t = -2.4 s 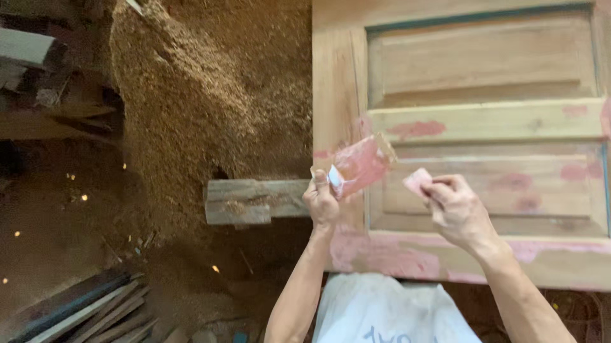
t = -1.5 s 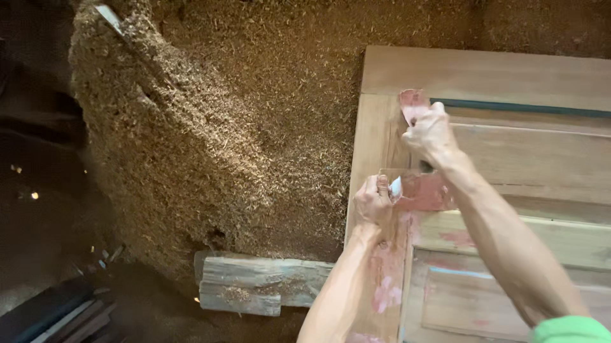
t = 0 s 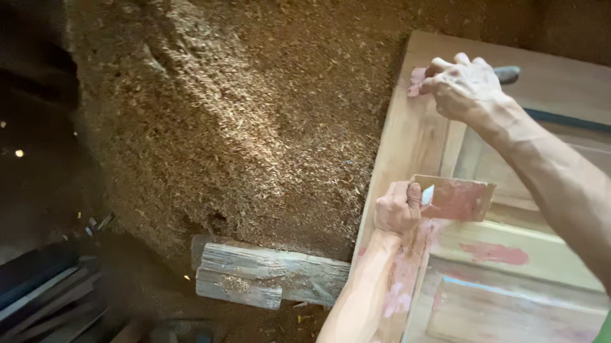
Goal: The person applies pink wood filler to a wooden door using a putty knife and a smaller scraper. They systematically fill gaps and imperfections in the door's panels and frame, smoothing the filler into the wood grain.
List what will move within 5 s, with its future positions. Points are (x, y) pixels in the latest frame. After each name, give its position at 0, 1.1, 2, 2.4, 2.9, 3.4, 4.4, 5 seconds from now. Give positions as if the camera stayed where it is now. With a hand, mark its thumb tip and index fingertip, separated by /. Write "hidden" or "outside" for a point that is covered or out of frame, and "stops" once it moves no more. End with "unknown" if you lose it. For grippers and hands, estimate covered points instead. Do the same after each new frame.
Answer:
pink-stained rectangular filler board: (453, 198) (448, 203) (430, 168) (432, 170) (434, 172) stops
putty knife with dark handle: (449, 80) (477, 111) (548, 234) (468, 250) (447, 259) (442, 245) (462, 236) (459, 257)
left hand: (416, 183)/(412, 181) (412, 188)/(409, 189) (384, 174)/(388, 178) (387, 174)/(389, 177) (390, 172)/(391, 179) (390, 173)/(390, 181) stops
right hand: (446, 101)/(423, 92) (461, 93)/(472, 107) (539, 219)/(535, 214) (472, 259)/(467, 246) (442, 267)/(440, 250) (433, 246)/(425, 228) (469, 248)/(460, 233) (463, 256)/(460, 223)

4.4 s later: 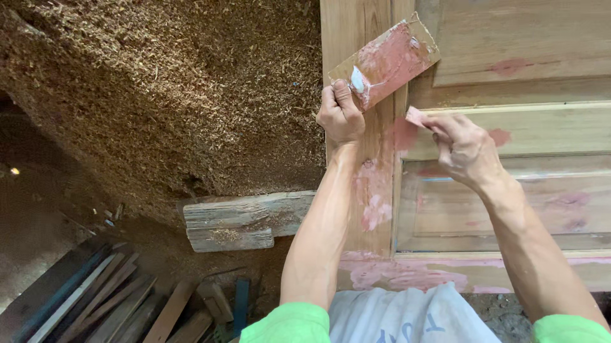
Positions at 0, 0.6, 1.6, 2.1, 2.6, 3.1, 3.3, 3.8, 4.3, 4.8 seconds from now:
pink-stained rectangular filler board: (386, 64) (385, 62) (386, 64) (387, 74) (384, 187) (384, 220) (381, 224) (372, 247) (441, 240) (461, 237)
putty knife with dark handle: (428, 125) (432, 148) (402, 145) (413, 160) (498, 260) (456, 288) (443, 284) (482, 302) (478, 314) (448, 278)
left hand: (339, 80)/(345, 93) (339, 82)/(345, 94) (339, 83)/(345, 92) (336, 83)/(348, 94) (332, 209)/(345, 205) (345, 245)/(350, 235) (345, 251)/(350, 241) (338, 275)/(341, 269) (404, 244)/(413, 243) (431, 230)/(426, 228)
right hand: (438, 135)/(425, 122) (434, 146)/(427, 111) (408, 145)/(410, 107) (425, 164)/(409, 143) (492, 266)/(497, 249) (448, 288)/(462, 283) (437, 288)/(445, 284) (473, 308)/(481, 293) (474, 324)/(476, 307) (444, 282)/(445, 271)

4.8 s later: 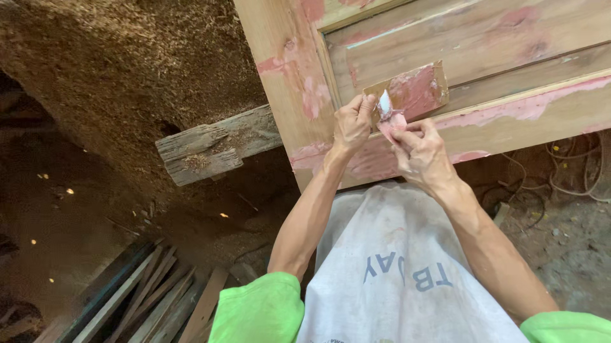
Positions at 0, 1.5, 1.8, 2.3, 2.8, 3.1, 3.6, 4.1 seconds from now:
pink-stained rectangular filler board: (407, 94) (358, 41) (360, 41) (363, 43) (368, 42) (368, 45) (363, 48) (355, 48)
putty knife with dark handle: (398, 136) (365, 140) (359, 149) (366, 152) (359, 72) (361, 81) (362, 146) (364, 153)
left hand: (371, 95)/(373, 102) (325, 56)/(321, 61) (326, 57)/(322, 63) (328, 56)/(327, 62) (331, 50)/(329, 64) (329, 50)/(326, 64) (322, 53)/(323, 64) (319, 54)/(320, 64)
right hand: (396, 143)/(392, 129) (362, 142)/(359, 129) (354, 150)/(348, 142) (355, 148)/(351, 141) (367, 86)/(357, 73) (371, 103)/(355, 85) (363, 156)/(356, 142) (356, 152)/(352, 150)

